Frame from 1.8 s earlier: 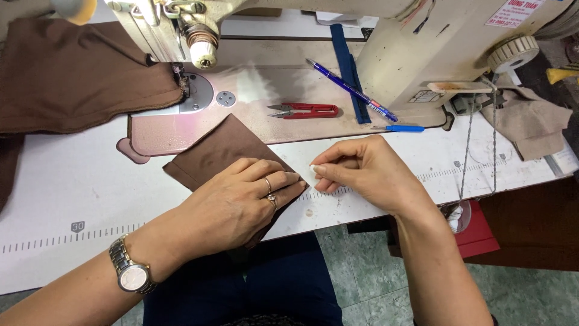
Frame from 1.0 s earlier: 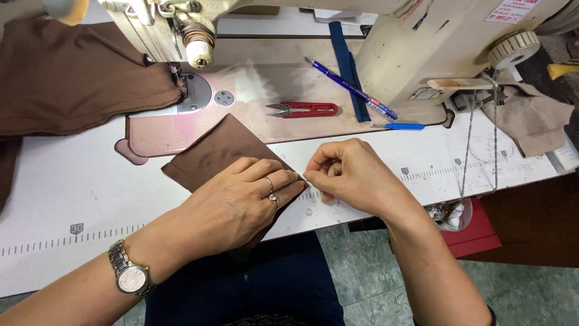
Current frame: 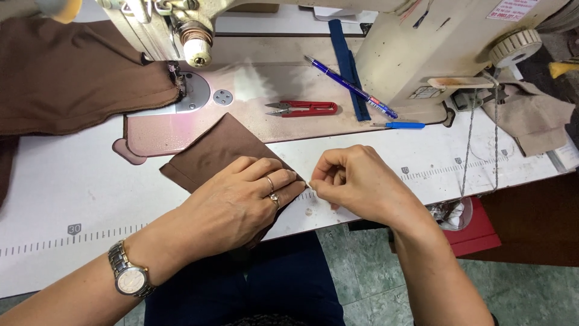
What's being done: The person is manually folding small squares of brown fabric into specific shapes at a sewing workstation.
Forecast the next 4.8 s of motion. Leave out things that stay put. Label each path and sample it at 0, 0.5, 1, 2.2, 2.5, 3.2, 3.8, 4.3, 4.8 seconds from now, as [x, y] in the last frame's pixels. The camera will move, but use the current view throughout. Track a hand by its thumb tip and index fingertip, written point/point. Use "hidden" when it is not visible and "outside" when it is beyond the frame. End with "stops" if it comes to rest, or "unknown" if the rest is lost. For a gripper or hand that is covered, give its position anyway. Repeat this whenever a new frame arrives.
small brown fabric piece: [230, 168] [229, 168] [229, 168] [230, 168] [228, 168] [244, 181] [232, 181] [249, 183] [245, 183]
white tailor's chalk: [309, 186] [306, 183] [310, 185] [306, 181] [306, 184] [240, 101] [249, 98] [240, 114] [229, 112]
left hand: [284, 207]/[305, 184] [283, 209]/[305, 188] [282, 208]/[306, 188] [284, 209]/[302, 181] [283, 208]/[302, 184] [263, 180]/[261, 123] [189, 135]/[202, 132] [225, 166]/[232, 135] [229, 158]/[229, 122]
right hand: [318, 186]/[318, 194] [312, 182]/[313, 189] [317, 185]/[318, 193] [314, 180]/[314, 188] [317, 185]/[316, 189] [244, 104]/[245, 106] [251, 97]/[256, 102] [247, 119]/[248, 119] [240, 112]/[237, 119]

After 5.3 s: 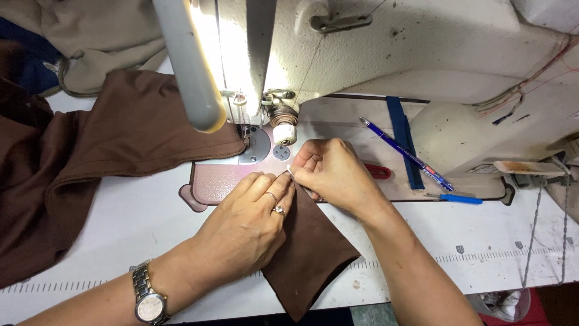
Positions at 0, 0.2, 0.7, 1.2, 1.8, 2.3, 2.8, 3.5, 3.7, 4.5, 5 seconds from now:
small brown fabric piece: [300, 246] [301, 245] [301, 245] [301, 245] [300, 245] [301, 244] [302, 244] [300, 244] [300, 244] [289, 241] [290, 242]
white tailor's chalk: [289, 169] [290, 170] [296, 171] [295, 174] [297, 178] [295, 174] [295, 174] [289, 168] [293, 174] [376, 161] hidden
left hand: [285, 217]/[292, 181] [285, 217]/[294, 179] [285, 219]/[293, 182] [285, 222]/[295, 179] [285, 221]/[294, 180] [287, 223]/[294, 176] [287, 222]/[291, 180] [287, 225]/[291, 179] [287, 225]/[290, 180] [252, 180]/[249, 180] [265, 202]/[257, 193]
right hand: [302, 173]/[298, 178] [302, 174]/[297, 178] [307, 174]/[303, 176] [307, 178]/[302, 182] [311, 180]/[308, 185] [307, 175]/[303, 180] [308, 178]/[304, 180] [303, 172]/[301, 175] [308, 176]/[307, 181] [380, 164]/[380, 163] [387, 171]/[387, 169]

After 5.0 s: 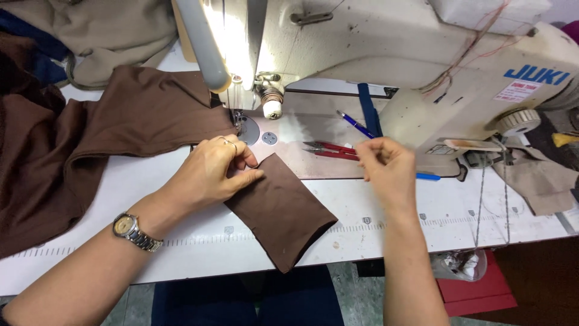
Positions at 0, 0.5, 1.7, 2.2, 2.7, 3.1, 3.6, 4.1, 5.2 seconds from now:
small brown fabric piece: [280, 209] [279, 209] [272, 198] [275, 185] [282, 182] [281, 183] [287, 170] [280, 180] [283, 176]
left hand: [257, 175]/[250, 168] [255, 173]/[249, 170] [250, 161]/[250, 153] [248, 160]/[260, 159] [255, 171]/[269, 164] [252, 169]/[267, 167] [256, 166]/[264, 132] [256, 164]/[269, 150] [257, 180]/[275, 152]
right hand: [359, 148]/[359, 147] [339, 173]/[339, 178] [314, 213]/[304, 205] [321, 200]/[315, 195] [328, 193]/[330, 203] [311, 200]/[319, 207] [347, 165]/[339, 173] [330, 169]/[323, 157] [314, 190]/[319, 150]

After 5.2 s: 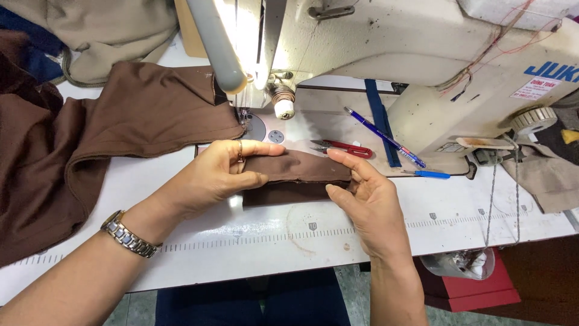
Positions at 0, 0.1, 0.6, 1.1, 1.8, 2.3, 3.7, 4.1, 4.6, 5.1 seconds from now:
small brown fabric piece: [294, 177] [294, 177] [294, 176] [290, 176] [290, 173] [291, 172] [289, 172] [307, 184] [325, 197] [322, 202]
left hand: [267, 181]/[285, 151] [268, 180]/[285, 150] [267, 184]/[285, 149] [276, 183]/[283, 153] [274, 174]/[278, 151] [273, 173]/[277, 152] [289, 186]/[281, 159] [306, 189]/[288, 172] [317, 196]/[329, 183] [334, 208]/[325, 184]
right hand: [327, 191]/[331, 150] [326, 191]/[330, 150] [329, 189]/[333, 149] [317, 187]/[325, 152] [331, 186]/[325, 149] [334, 190]/[326, 151] [304, 182]/[318, 163] [324, 196]/[338, 177] [337, 212]/[348, 197] [334, 214]/[342, 198]

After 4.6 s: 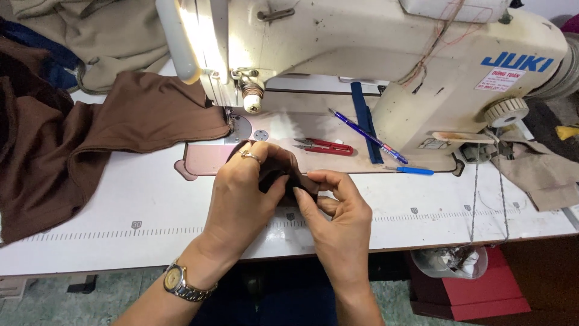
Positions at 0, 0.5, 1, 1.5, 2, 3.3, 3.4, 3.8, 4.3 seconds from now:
small brown fabric piece: [286, 177] [281, 182] [276, 185] [274, 184] [274, 186] [273, 195] stops
left hand: [279, 177]/[288, 163] [291, 186]/[283, 164] [266, 177]/[263, 155] [271, 182]/[269, 158] [273, 183]/[267, 163] [266, 188]/[259, 166] [266, 189]/[259, 168] [264, 190]/[258, 169] [265, 195]/[262, 174]
right hand: [297, 192]/[308, 177] [294, 193]/[302, 179] [303, 189]/[310, 179] [288, 189]/[297, 176] [286, 191]/[295, 178] [279, 194]/[289, 176] [278, 196]/[289, 175] [275, 197]/[286, 176] [288, 197]/[287, 171]

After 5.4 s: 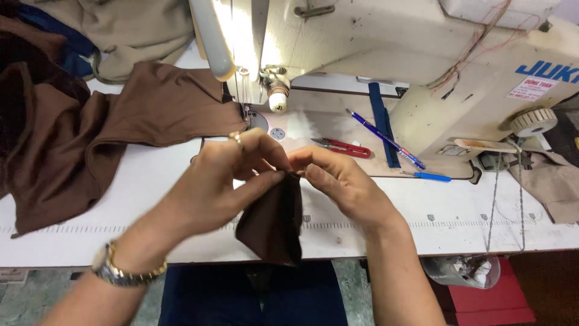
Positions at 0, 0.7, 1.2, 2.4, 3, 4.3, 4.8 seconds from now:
small brown fabric piece: [272, 217] [266, 180] [271, 176] [272, 174] [271, 178] [265, 184] [271, 171]
left hand: [282, 174]/[284, 169] [269, 146]/[271, 137] [268, 146]/[272, 141] [273, 151]/[271, 148] [277, 157]/[273, 153] [274, 157]/[273, 155] [272, 143]/[275, 128]
right hand: [307, 170]/[282, 168] [272, 172]/[289, 159] [285, 157]/[290, 159] [291, 152]/[292, 152] [288, 153]/[294, 146] [272, 168]/[277, 153] [286, 156]/[291, 158]

